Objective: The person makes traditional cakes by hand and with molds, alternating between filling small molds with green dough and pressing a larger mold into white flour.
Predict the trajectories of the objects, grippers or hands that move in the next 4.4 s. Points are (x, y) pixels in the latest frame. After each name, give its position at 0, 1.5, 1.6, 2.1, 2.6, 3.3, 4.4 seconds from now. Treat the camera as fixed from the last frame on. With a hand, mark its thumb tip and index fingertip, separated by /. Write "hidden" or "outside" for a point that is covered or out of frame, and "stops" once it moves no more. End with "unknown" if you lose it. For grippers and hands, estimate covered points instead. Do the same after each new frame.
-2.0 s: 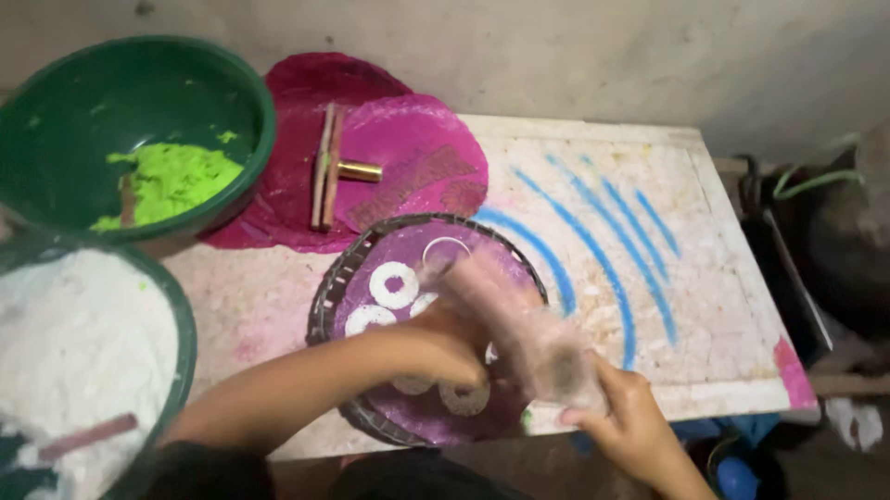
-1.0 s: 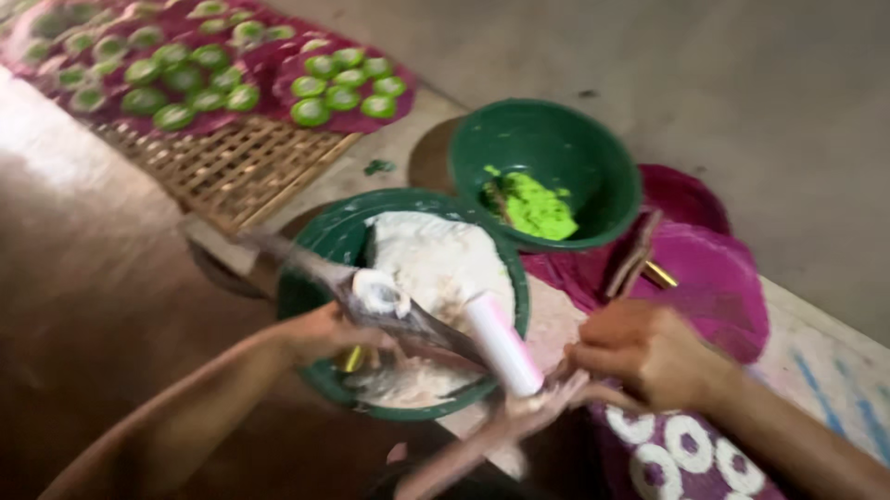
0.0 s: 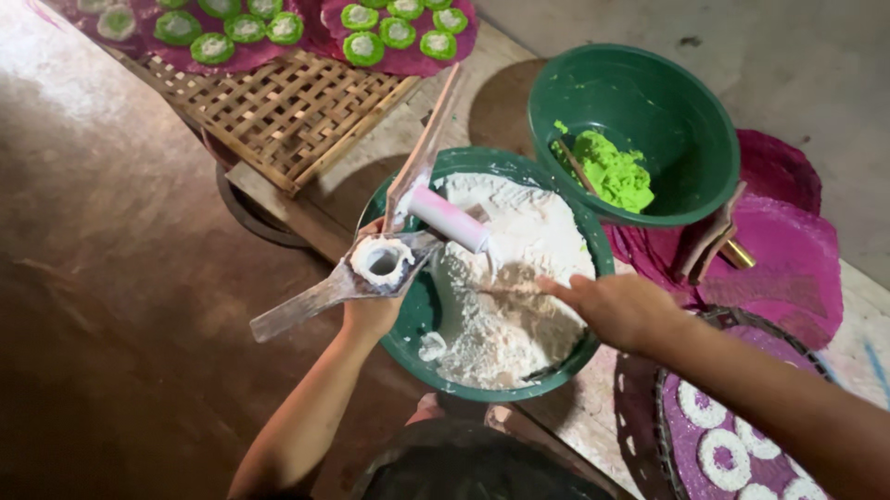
large wooden dough press with brass nozzle (white dough): (392, 247) (402, 256) (423, 263) (426, 222) (442, 205) (453, 265) (388, 181)
flat reddish wooden spatula with white residue: (517, 290) (500, 288) (500, 285) (523, 243) (507, 280) (549, 301) (472, 313)
left hand: (421, 259)/(395, 223) (431, 277)/(428, 245) (435, 287)/(439, 238) (435, 238)/(421, 193) (454, 238)/(436, 184) (452, 286)/(463, 249) (409, 210)/(388, 171)
right hand: (593, 307)/(543, 280) (600, 336)/(552, 283) (605, 334)/(556, 281) (574, 310)/(552, 260) (518, 303)/(512, 273) (531, 322)/(515, 297) (516, 355)/(504, 325)

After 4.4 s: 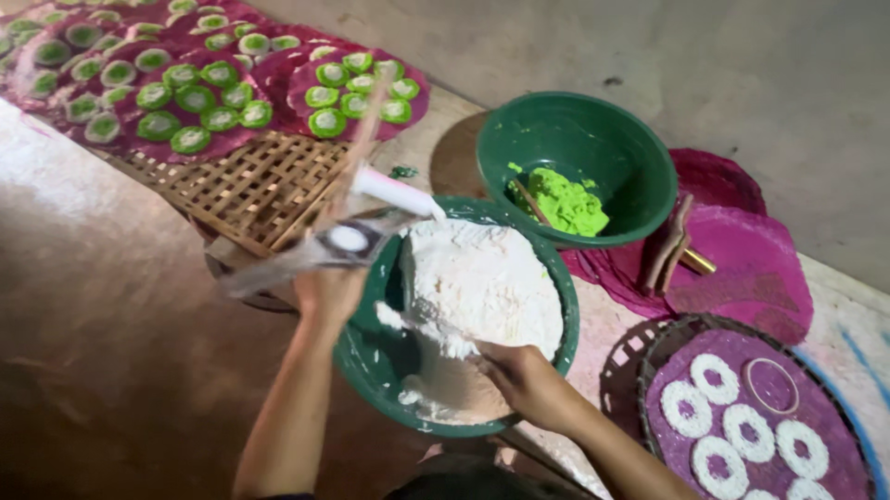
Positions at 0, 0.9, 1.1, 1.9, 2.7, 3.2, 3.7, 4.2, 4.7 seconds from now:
large wooden dough press with brass nozzle (white dough): (348, 225) outside outside outside outside outside outside outside (732, 394)
round woven tray with purple liner and dough rings: (751, 424) (751, 424) (751, 424) (749, 476) (758, 469) (785, 465) (780, 476) (799, 468) (799, 468)
thin pale pink ring mold: (772, 385) (772, 385) (772, 385) (772, 385) (772, 385) (772, 385) (772, 385) (741, 433) (753, 421)
flat reddish wooden spatula with white residue: (445, 337) (448, 414) stops
left hand: (370, 248)/(346, 216) outside outside (764, 359)/(753, 340) (661, 459)/(676, 439) (685, 470)/(699, 457) (691, 468)/(684, 436) (751, 440)/(759, 432) (749, 384)/(687, 285)
right hand: (484, 368)/(470, 341) outside outside outside outside outside outside outside (745, 499)/(749, 409)

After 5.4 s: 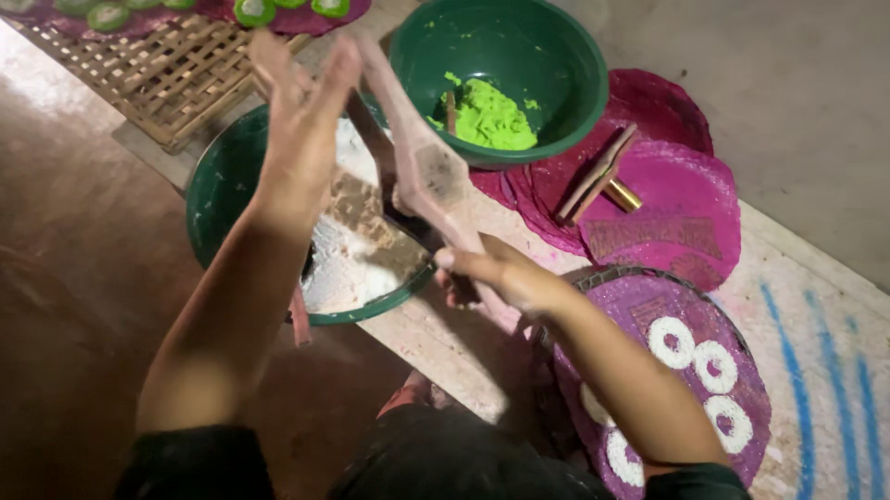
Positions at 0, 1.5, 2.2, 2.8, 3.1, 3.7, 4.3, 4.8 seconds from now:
large wooden dough press with brass nozzle (white dough): (424, 187) (676, 331) (680, 318) (723, 383) (823, 446) (796, 473) (698, 291) (698, 292)
thin pale pink ring mold: (617, 340) (617, 340) (617, 340) (617, 340) (619, 344) (645, 307) (629, 313) (629, 313)
left hand: (344, 56)/(266, 35) (597, 219)/(623, 226) (618, 210)/(638, 221) (658, 272)/(673, 272) (605, 372)/(652, 312) (653, 328)/(684, 258) (637, 182)/(652, 197) (640, 196)/(653, 209)
right hand: (441, 260)/(435, 271) (727, 366)/(704, 397) (721, 347)/(711, 396) (782, 419)/(741, 444) outside/(791, 459) outside/(766, 495) (737, 312)/(710, 354) (739, 309)/(729, 336)

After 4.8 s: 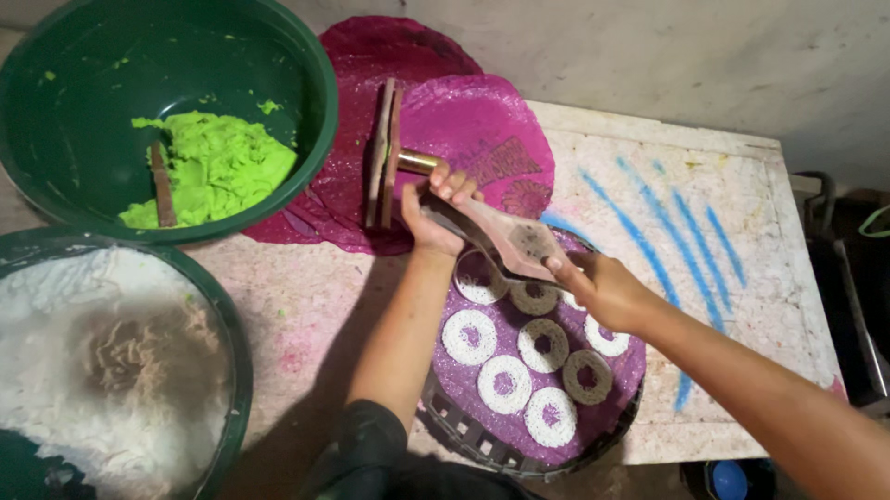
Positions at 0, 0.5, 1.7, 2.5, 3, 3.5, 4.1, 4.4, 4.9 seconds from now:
large wooden dough press with brass nozzle (white dough): (517, 247) (508, 263) (478, 154) stops
small wooden dough press with brass nozzle (green dough): (385, 153) (385, 153) (413, 201) (493, 261) (503, 253) (556, 232) (704, 347) (722, 362) (477, 477)
thin pale pink ring mold: (481, 276) (481, 276) (481, 276) (481, 276) (481, 276) (481, 276) (475, 281) (454, 254) (377, 282)
left hand: (415, 178)/(435, 186) (413, 191)/(434, 195) (450, 300)/(404, 247) (417, 177)/(428, 202) (430, 171)/(444, 188) (475, 272)/(489, 258) (489, 311)/(468, 253) (480, 297)/(427, 231) (490, 495)/(514, 444)
right hand: (553, 259)/(562, 271) (548, 270)/(557, 306) (427, 244)/(433, 218) (528, 275)/(539, 302) (541, 263)/(549, 296) (590, 257)/(569, 289) (698, 397)/(634, 382) (709, 416)/(647, 397) outside/(554, 475)

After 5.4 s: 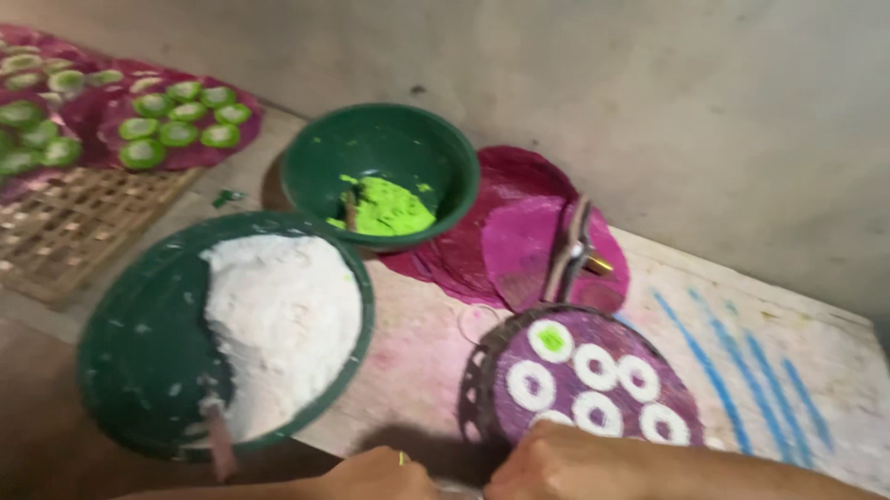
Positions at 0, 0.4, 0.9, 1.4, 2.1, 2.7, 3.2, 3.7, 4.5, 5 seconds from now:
small wooden dough press with brass nozzle (green dough): (459, 494) (253, 317) (250, 162) (284, 143) (285, 145) (286, 147) (289, 150) (291, 134) (337, 161) (344, 170)
flat brown wooden spatula with green residue: (349, 211) (349, 211) (349, 211) (349, 211) (349, 211) (345, 202) (359, 205) (362, 222) (351, 160) (343, 155)
left hand: outside (182, 349)/(233, 342) (269, 190)/(274, 188) (303, 160)/(302, 153) (305, 161)/(304, 153) (304, 161)/(300, 150) (306, 167)/(304, 162) (308, 155)/(307, 145) (336, 184)/(338, 166) (350, 192)/(348, 162)
right hand: outside (406, 302)/(399, 283) (342, 173)/(347, 159) (343, 171)/(342, 169) (399, 173)/(394, 172) (356, 217)/(364, 218) (365, 209)/(356, 208) (377, 227)/(370, 229) (393, 167)/(385, 161) (369, 160)/(370, 160)

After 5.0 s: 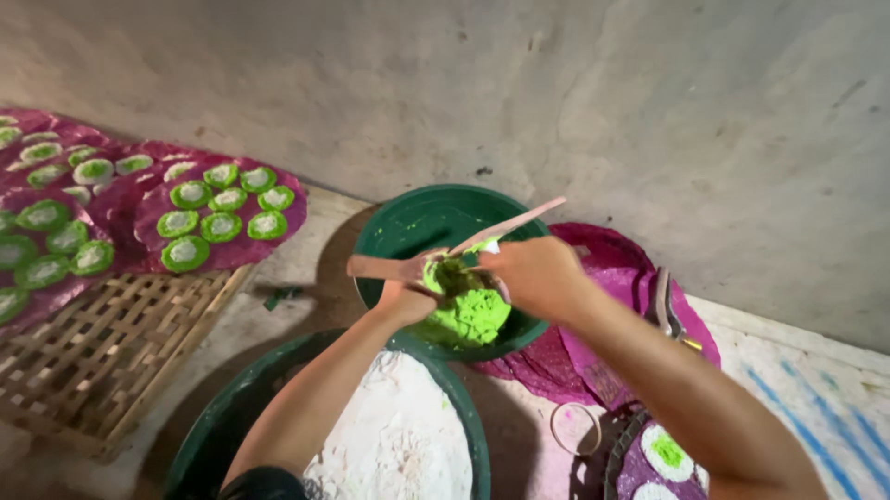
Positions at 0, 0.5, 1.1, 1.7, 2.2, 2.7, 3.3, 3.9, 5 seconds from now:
small wooden dough press with brass nozzle (green dough): (442, 267) (423, 254) (440, 273) (424, 208) (506, 262) (612, 476) outside (742, 478) outside
flat brown wooden spatula with green residue: (473, 272) (479, 253) (469, 279) (460, 281) (514, 309) stops
left hand: (452, 292)/(445, 256) (431, 265)/(425, 238) (445, 281)/(440, 255) (421, 232)/(403, 200) (477, 317)/(498, 293) (590, 481)/(592, 456) outside (646, 382)/(662, 400) (698, 429)/(717, 450)
right hand: (503, 276)/(500, 274) (520, 269)/(510, 261) (483, 291)/(477, 287) (471, 297)/(465, 285) (570, 266)/(565, 216) outside/(729, 499) outside outside outside

